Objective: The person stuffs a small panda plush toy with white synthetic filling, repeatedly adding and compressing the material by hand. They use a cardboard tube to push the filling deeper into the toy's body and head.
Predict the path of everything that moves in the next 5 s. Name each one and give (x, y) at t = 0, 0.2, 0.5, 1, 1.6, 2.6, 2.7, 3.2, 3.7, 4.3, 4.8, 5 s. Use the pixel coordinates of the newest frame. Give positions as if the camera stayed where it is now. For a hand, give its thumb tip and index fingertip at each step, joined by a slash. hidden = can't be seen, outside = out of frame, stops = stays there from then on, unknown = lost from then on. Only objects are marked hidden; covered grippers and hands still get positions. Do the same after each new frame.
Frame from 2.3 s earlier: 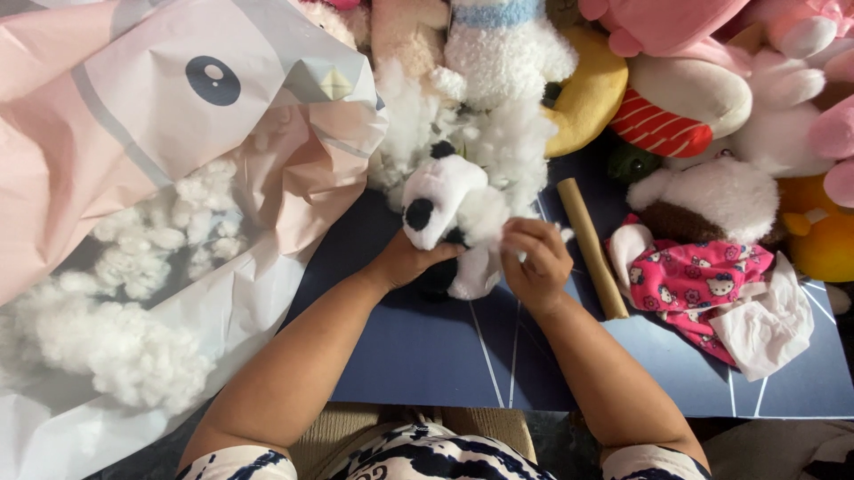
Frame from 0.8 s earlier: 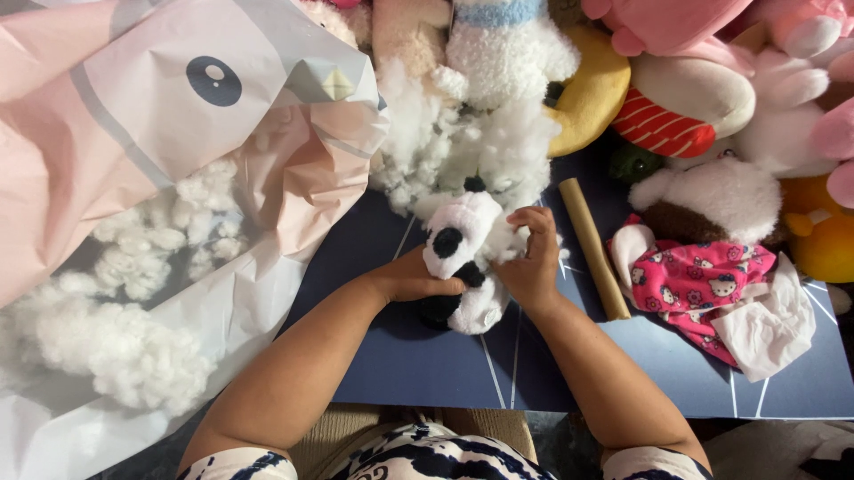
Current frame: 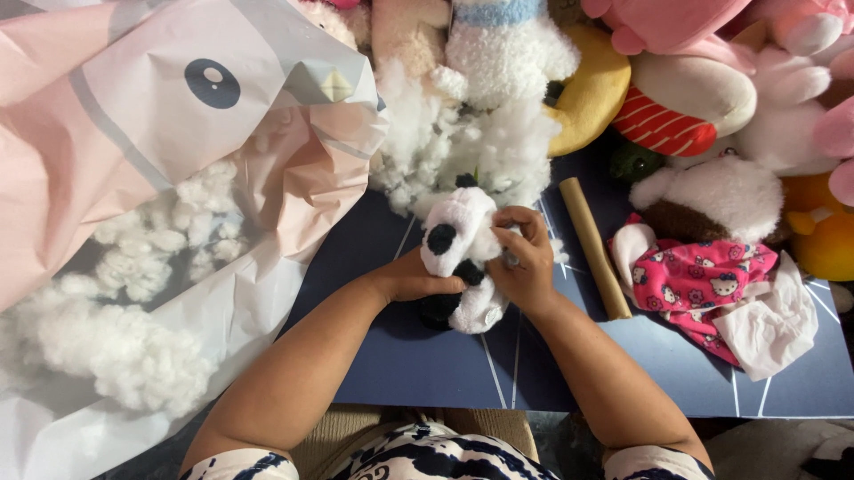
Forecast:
black and white panda plush: (460, 259) (460, 260) (455, 250) (463, 260) (464, 262) (461, 263) (463, 263) (467, 268) (464, 265) (446, 245) (448, 269) (452, 269)
clump of white filling: (496, 243) (495, 243) (485, 239) (496, 245) (493, 244) (470, 248) (475, 251) (483, 251) (485, 254) (463, 241) (472, 244) hidden
left hand: (471, 290)/(472, 239) (470, 290)/(472, 241) (466, 283)/(469, 233) (466, 291)/(470, 243) (473, 292)/(471, 241) (464, 293)/(470, 246) (467, 297)/(471, 248) (469, 300)/(477, 248) (482, 290)/(476, 232) (455, 249)/(453, 219) (467, 281)/(460, 238) (468, 279)/(461, 238)
right hand: (489, 237)/(490, 230) (488, 239)/(492, 236) (489, 255)/(477, 234) (494, 241)/(504, 222) (487, 235)/(497, 219) (486, 248)/(482, 243) (480, 254)/(486, 250) (496, 246)/(491, 239) (476, 236)/(480, 243) (471, 240)/(461, 232) (474, 236)/(470, 224) (482, 239)/(471, 250)

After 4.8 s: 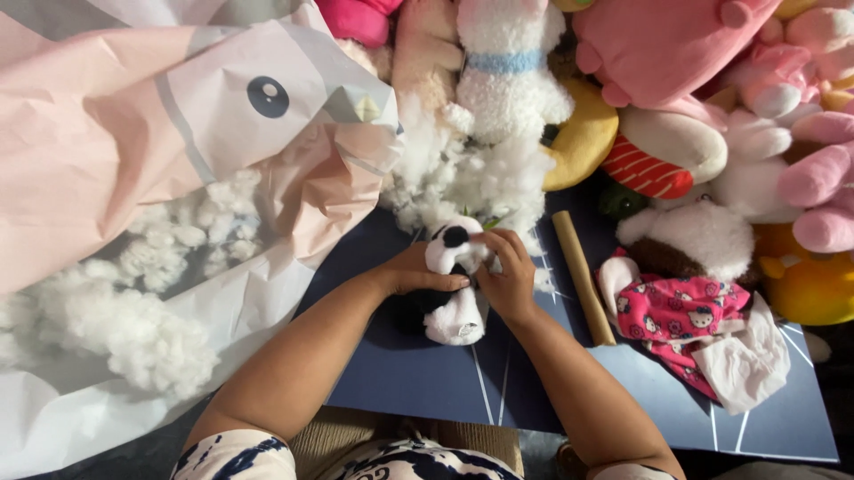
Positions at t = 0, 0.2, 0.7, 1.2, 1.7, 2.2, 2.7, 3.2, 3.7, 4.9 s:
black and white panda plush: (452, 279) (456, 279) (458, 279) (459, 276) (461, 273) (451, 241) (482, 257) (483, 273) (481, 311) (482, 319)
left hand: (470, 289)/(464, 253) (471, 288)/(465, 252) (474, 287)/(469, 260) (475, 285)/(470, 257) (477, 280)/(467, 251) (471, 266)/(468, 234) (470, 292)/(468, 241) (473, 281)/(481, 245) (458, 264)/(473, 275) (474, 282)/(490, 262)
right hand: (479, 249)/(475, 237) (485, 253)/(475, 262) (478, 257)/(482, 261) (481, 260)/(481, 258) (489, 256)/(481, 248) (454, 295)/(462, 235) (496, 261)/(498, 245) (507, 257)/(497, 254) (524, 260)/(478, 275) (475, 293)/(483, 294)

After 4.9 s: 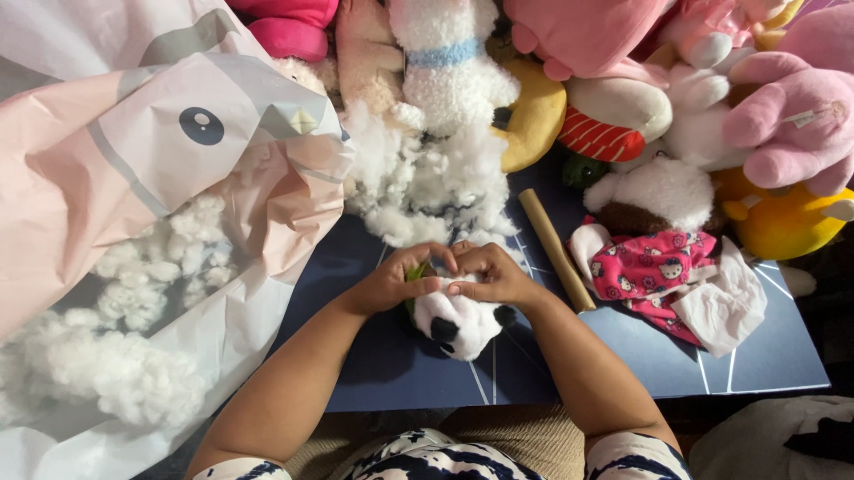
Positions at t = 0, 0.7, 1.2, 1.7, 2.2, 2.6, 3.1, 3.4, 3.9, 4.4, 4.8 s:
black and white panda plush: (458, 317) (445, 321) (445, 322) (437, 316) (441, 318) (463, 269) (450, 231) (435, 245) (426, 251) stops
left hand: (442, 282)/(456, 259) (435, 262)/(435, 220) (432, 269)/(450, 235) (434, 258)/(447, 228) (437, 263)/(444, 228) (377, 217)/(421, 193) (444, 286)/(391, 180) (442, 285)/(403, 192) (444, 286)/(424, 217) (449, 283)/(440, 236) (455, 278)/(442, 236)
right hand: (447, 292)/(457, 292) (448, 281)/(468, 304) (440, 274)/(436, 266) (441, 286)/(447, 296) (452, 293)/(435, 272) (479, 240)/(486, 244) (476, 264)/(482, 226) (469, 273)/(461, 252) (462, 277)/(458, 246) stops

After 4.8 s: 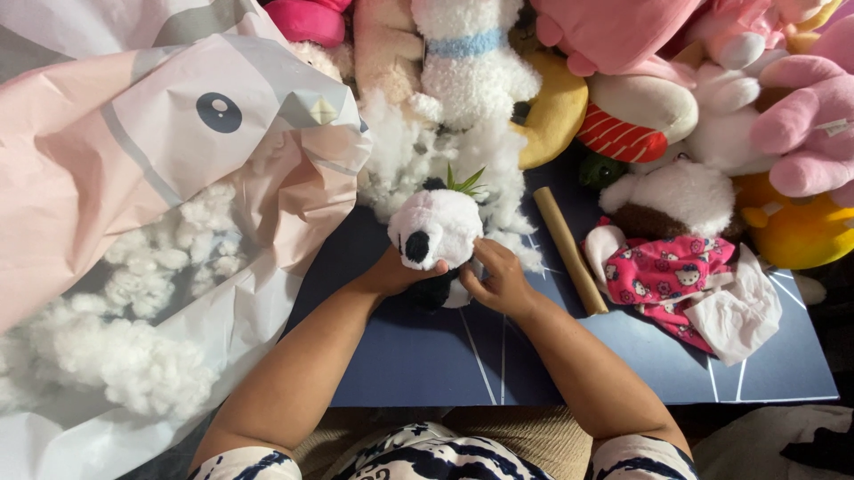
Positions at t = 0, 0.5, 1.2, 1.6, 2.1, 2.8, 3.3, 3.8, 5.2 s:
black and white panda plush: (436, 240) (433, 237) (430, 234) (430, 248) (437, 256) (439, 257) (428, 261) (400, 255) (397, 248)
brown cardboard tube: (570, 251) (570, 251) (570, 251) (570, 251) (574, 261) (586, 235) (501, 235) (458, 290) (479, 273)
left hand: (464, 271)/(451, 227) (460, 268)/(444, 228) (452, 258)/(433, 222) (436, 231)/(462, 224) (434, 243)/(460, 237) (414, 237)/(471, 253) (414, 237)/(457, 239) (418, 230)/(450, 226) (389, 224)/(437, 223)
right hand: (467, 265)/(463, 234) (464, 261)/(468, 232) (480, 251)/(481, 229) (614, 272)/(590, 248) (581, 261)/(572, 252) (579, 237)/(595, 209) (468, 249)/(484, 232) (431, 286)/(452, 267) (457, 276)/(469, 252)

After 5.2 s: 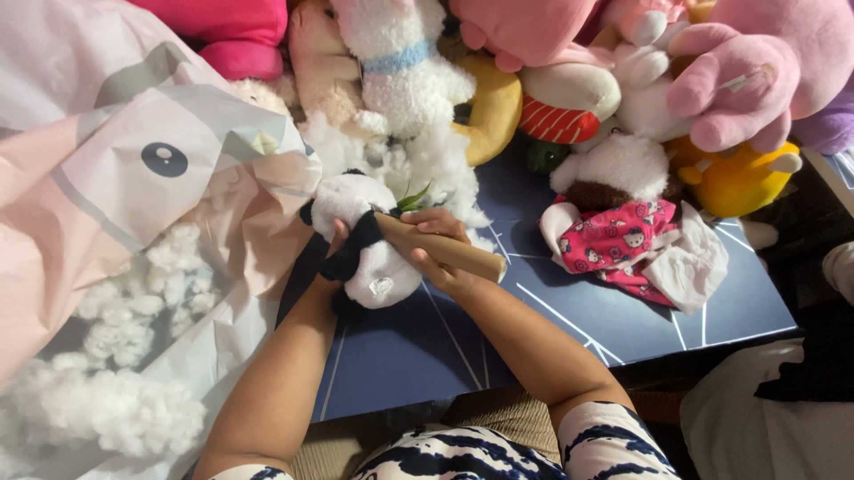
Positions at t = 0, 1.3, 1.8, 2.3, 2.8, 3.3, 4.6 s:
black and white panda plush: (364, 243) (380, 238) (375, 242) (398, 246) (403, 253) (390, 249) (391, 246)
brown cardboard tube: (439, 248) (593, 200) stops
clump of white filling: (460, 221) (472, 221) (458, 243) (489, 199) (439, 239) (431, 234) (431, 254)
left hand: (352, 220)/(400, 214) (355, 199)/(413, 195) (335, 202)/(399, 194) (375, 216)/(420, 213) (411, 229)/(419, 221) (404, 221)/(421, 226) (399, 211)/(426, 221)
right hand: (416, 252)/(425, 229) (463, 200)/(466, 166) (453, 267)/(442, 223) (472, 200)/(476, 193) (433, 247)/(420, 239) (419, 272)/(419, 280) (443, 262)/(415, 244)

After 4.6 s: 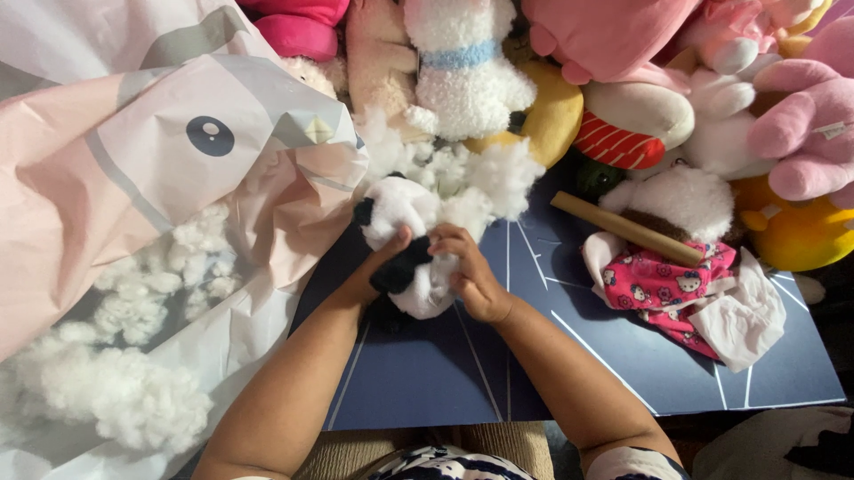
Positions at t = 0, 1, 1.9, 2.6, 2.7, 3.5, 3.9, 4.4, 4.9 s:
clump of white filling: (447, 261) (427, 249) (453, 244) (460, 244) (459, 246) (453, 241) (456, 251) stops
left hand: (421, 213)/(446, 226) (397, 197)/(435, 218) (445, 265)/(441, 240) (438, 272)/(434, 249) (441, 271)/(438, 249) (440, 256)/(431, 226) stops
right hand: (458, 272)/(432, 249) (426, 284)/(422, 244) (457, 257)/(463, 241) (441, 262)/(455, 222) (439, 256)/(461, 234) (440, 247)/(452, 211) (440, 252)/(455, 230) (446, 255)/(453, 220) (450, 261)/(453, 221)

